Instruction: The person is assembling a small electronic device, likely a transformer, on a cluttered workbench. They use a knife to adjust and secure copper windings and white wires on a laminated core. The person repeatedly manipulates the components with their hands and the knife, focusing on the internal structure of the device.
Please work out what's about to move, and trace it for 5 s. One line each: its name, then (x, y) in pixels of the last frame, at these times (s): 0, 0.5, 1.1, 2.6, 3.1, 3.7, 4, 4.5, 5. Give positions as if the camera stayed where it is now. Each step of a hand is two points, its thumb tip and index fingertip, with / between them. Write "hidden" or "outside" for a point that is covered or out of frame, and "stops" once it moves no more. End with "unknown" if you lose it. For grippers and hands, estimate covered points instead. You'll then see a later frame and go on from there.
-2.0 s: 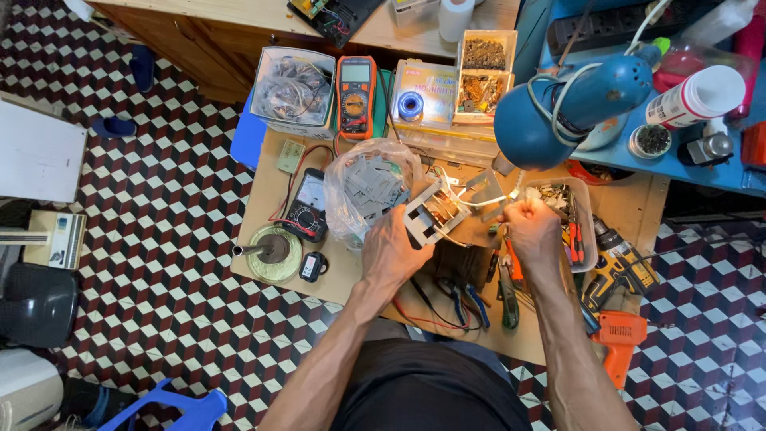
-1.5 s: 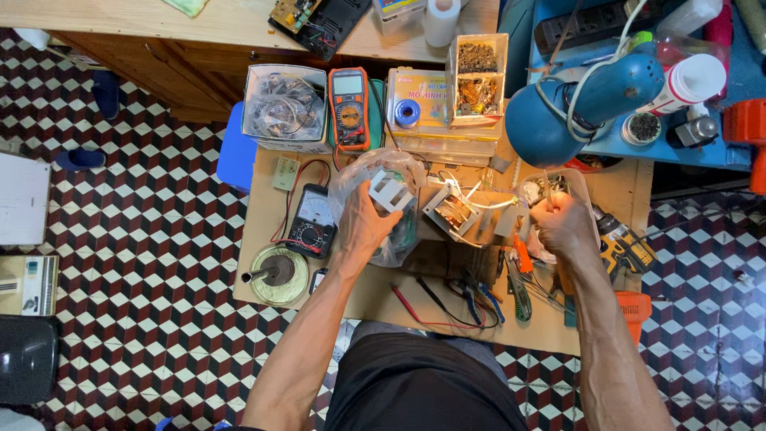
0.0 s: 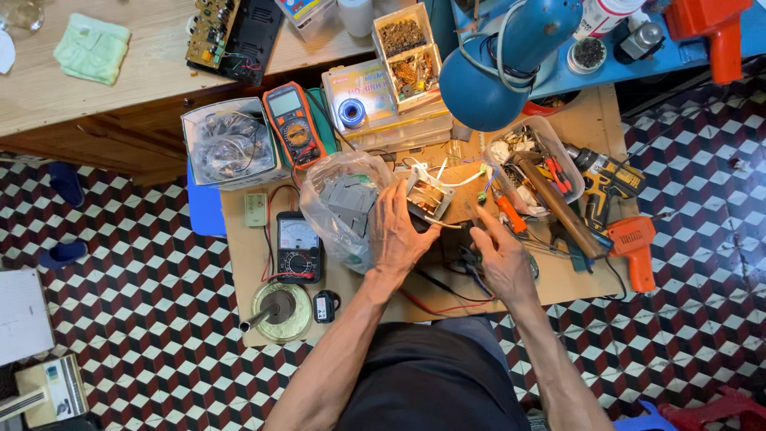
knife with orange handle: (474, 227) (461, 216) (461, 219) (479, 228) (482, 226) (484, 240) (466, 237) (448, 233) (438, 231)
left hand: (440, 224)/(403, 177) (428, 225)/(407, 173) (428, 226)/(403, 176) (397, 181)/(395, 178) (393, 155)/(391, 156) (366, 220)/(349, 201) (359, 235)/(340, 213) (425, 233)/(389, 180) (423, 231)/(391, 179)
right hand: (477, 234)/(482, 210) (463, 226)/(464, 196) (468, 229)/(471, 209) (474, 235)/(469, 231) (479, 235)/(473, 230) (481, 255)/(474, 249) (474, 247)/(466, 239) (455, 241)/(448, 241) (448, 240)/(443, 251)

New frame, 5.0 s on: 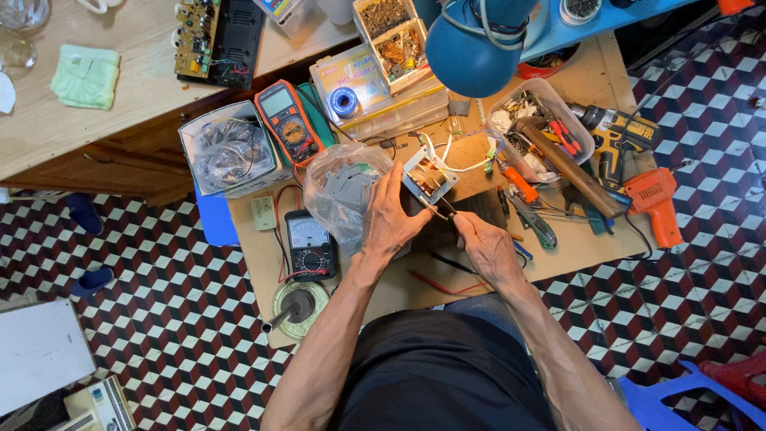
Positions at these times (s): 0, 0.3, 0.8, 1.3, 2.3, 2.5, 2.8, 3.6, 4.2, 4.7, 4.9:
knife with orange handle: (449, 208) (449, 207) (446, 210) (477, 199) (514, 190) (532, 211) (555, 244) (511, 170) (554, 176) (590, 182) (514, 213)
E-shaped steel lamination: hidden hidden hidden hidden (402, 194) (393, 201) (356, 201) hidden hidden hidden hidden
E-shaped steel lamination: hidden hidden hidden hidden (472, 158) (485, 184) (499, 220) hidden hidden hidden hidden
flat steel lamination strip: hidden hidden hidden hidden hidden hidden hidden (442, 147) (453, 145) (536, 152) (451, 207)
left hand: (433, 211)/(395, 161) (432, 210)/(395, 161) (433, 210)/(394, 161) (431, 211)/(397, 156) (412, 223)/(382, 176) (401, 228)/(368, 185) (372, 225)/(327, 195) (377, 212)/(361, 188) (435, 198)/(392, 157) (433, 203)/(397, 162) (407, 215)/(375, 184)
right hand: (461, 216)/(457, 229) (462, 213)/(460, 230) (460, 214)/(460, 238) (458, 177)/(457, 180) (497, 168)/(493, 180) (513, 190)/(509, 197) (529, 225)/(526, 229) (486, 171)/(490, 177) (458, 128)/(461, 125) (568, 150)/(572, 154) (485, 208)/(486, 208)

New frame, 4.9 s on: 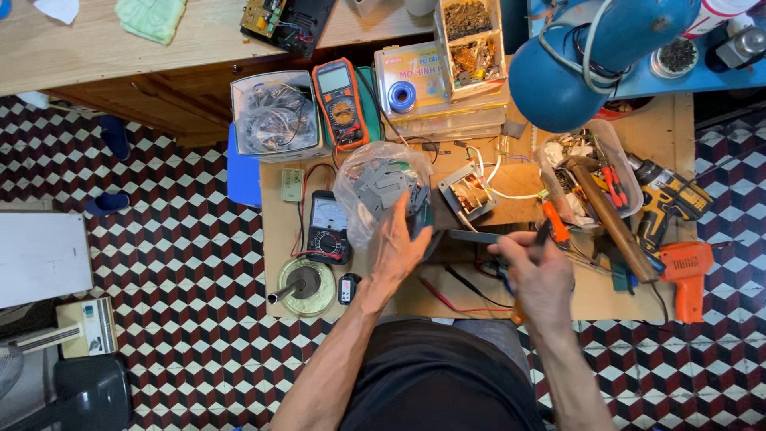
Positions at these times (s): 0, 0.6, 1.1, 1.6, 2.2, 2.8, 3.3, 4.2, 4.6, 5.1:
knife with orange handle: (535, 257) (495, 294) (477, 243) (471, 244) (475, 237) (511, 190) (495, 194) (509, 214) (514, 236) (546, 296)
transformer with copper windings and white wires: (467, 194) (467, 194) (455, 197) (453, 193) (454, 197) (453, 198) (448, 198) (457, 198) (453, 199) (452, 203)
E-shaped steel lamination: hidden hidden hidden hidden hidden hidden hidden hidden (512, 176) (525, 241)
left hand: (425, 230)/(402, 192) (423, 225)/(412, 200) (441, 228)/(425, 178) (449, 228)/(424, 177) (450, 230)/(426, 180) (456, 228)/(434, 173) (428, 230)/(413, 180) (456, 229)/(432, 174) (454, 229)/(428, 177) (454, 228)/(428, 180)
right hand: (508, 245)/(508, 245) (509, 262)/(489, 248) (488, 264)/(487, 246) (478, 261)/(482, 242) (476, 254)/(480, 238) (487, 204)/(482, 203) (479, 201)/(483, 212) (491, 202)/(492, 207) (531, 200)/(532, 200) (546, 262)/(545, 267)

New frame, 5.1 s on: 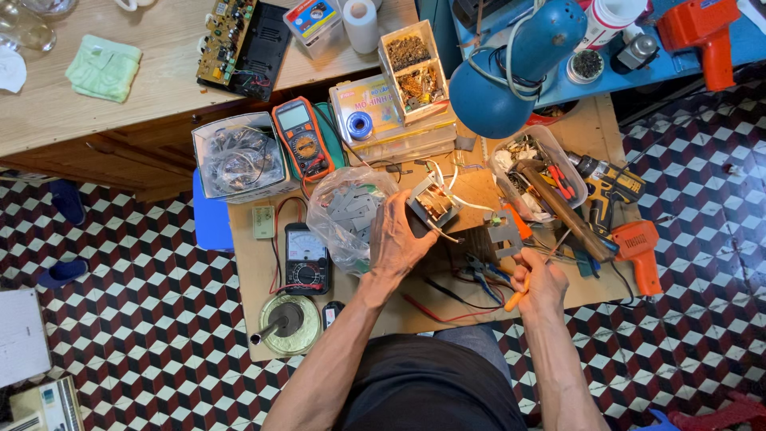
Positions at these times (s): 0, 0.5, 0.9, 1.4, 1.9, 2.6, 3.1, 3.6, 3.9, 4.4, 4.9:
knife with orange handle: (533, 281) (467, 246) (406, 212) (484, 178) (477, 186) (465, 197) (483, 192) (484, 229) (476, 223) (472, 233) (456, 240)
E-shaped steel lamination: (504, 233) (459, 243) (364, 221) hidden hidden hidden hidden hidden hidden hidden hidden
left hand: (438, 230)/(406, 190) (430, 232)/(391, 194) (378, 250)/(367, 254) (414, 225)/(400, 193) (437, 227)/(402, 190) (443, 230)/(400, 200) (430, 235)/(396, 205) (443, 228)/(406, 192) (441, 229)/(406, 192) (441, 228)/(405, 193) (441, 235)/(405, 192)
right hand: (526, 250)/(526, 254) (494, 255)/(494, 253) (398, 212)/(403, 213) (480, 192)/(476, 188) (450, 206)/(450, 208) (458, 208)/(462, 210) (488, 216)/(488, 205) (496, 239)/(488, 241) (490, 236)/(482, 242) (481, 239)/(471, 248) (471, 249)/(464, 259)

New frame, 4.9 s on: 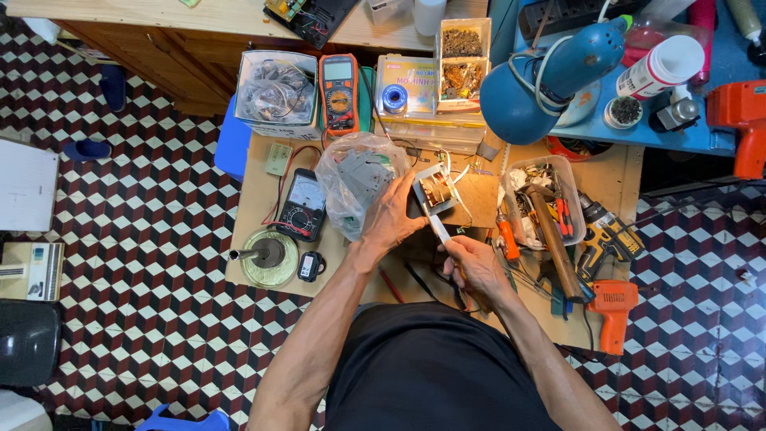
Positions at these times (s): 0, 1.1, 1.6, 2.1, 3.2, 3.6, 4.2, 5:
knife with orange handle: (439, 230) (438, 230) (435, 227) (431, 227) (438, 234) (433, 218) (434, 214) (491, 249)
right hand: (450, 242)/(440, 251) (446, 240)/(437, 247) (439, 226)/(434, 244) (431, 235)/(429, 244) (440, 238)/(436, 253) (433, 223)/(429, 236) (432, 221)/(428, 234) (497, 253)/(491, 266)

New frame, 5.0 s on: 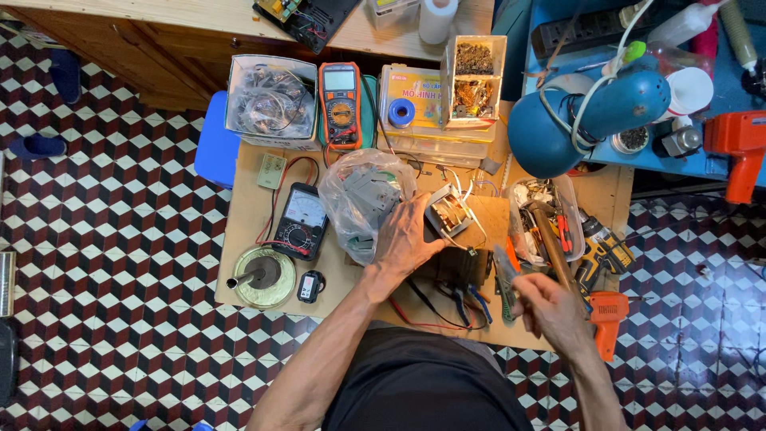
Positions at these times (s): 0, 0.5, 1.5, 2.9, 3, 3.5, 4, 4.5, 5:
knife with orange handle: (509, 275) (489, 214) (473, 208) (463, 203) (464, 202) (516, 218) (492, 227) (482, 227) (485, 250)
E-shaped steel lamination: hidden hidden hidden hidden (427, 217) (360, 201) (371, 201) hidden hidden
E-shaped steel lamination: hidden hidden hidden hidden hidden hidden hidden (431, 217) (376, 204)
left hand: (445, 241)/(425, 192) (428, 241)/(438, 191) (429, 240)/(442, 191) (422, 234)/(438, 189) (417, 233)/(430, 187) (358, 226)/(343, 180) (364, 247)/(349, 231) (425, 241)/(435, 190) (373, 230)/(359, 175)
right hand: (516, 281)/(508, 292) (500, 220)/(501, 239) (482, 214)/(484, 231) (472, 200)/(485, 218) (475, 199)/(487, 219) (519, 227)/(514, 240) (473, 233)/(469, 239) (461, 235)/(461, 240) (462, 237)/(466, 245)

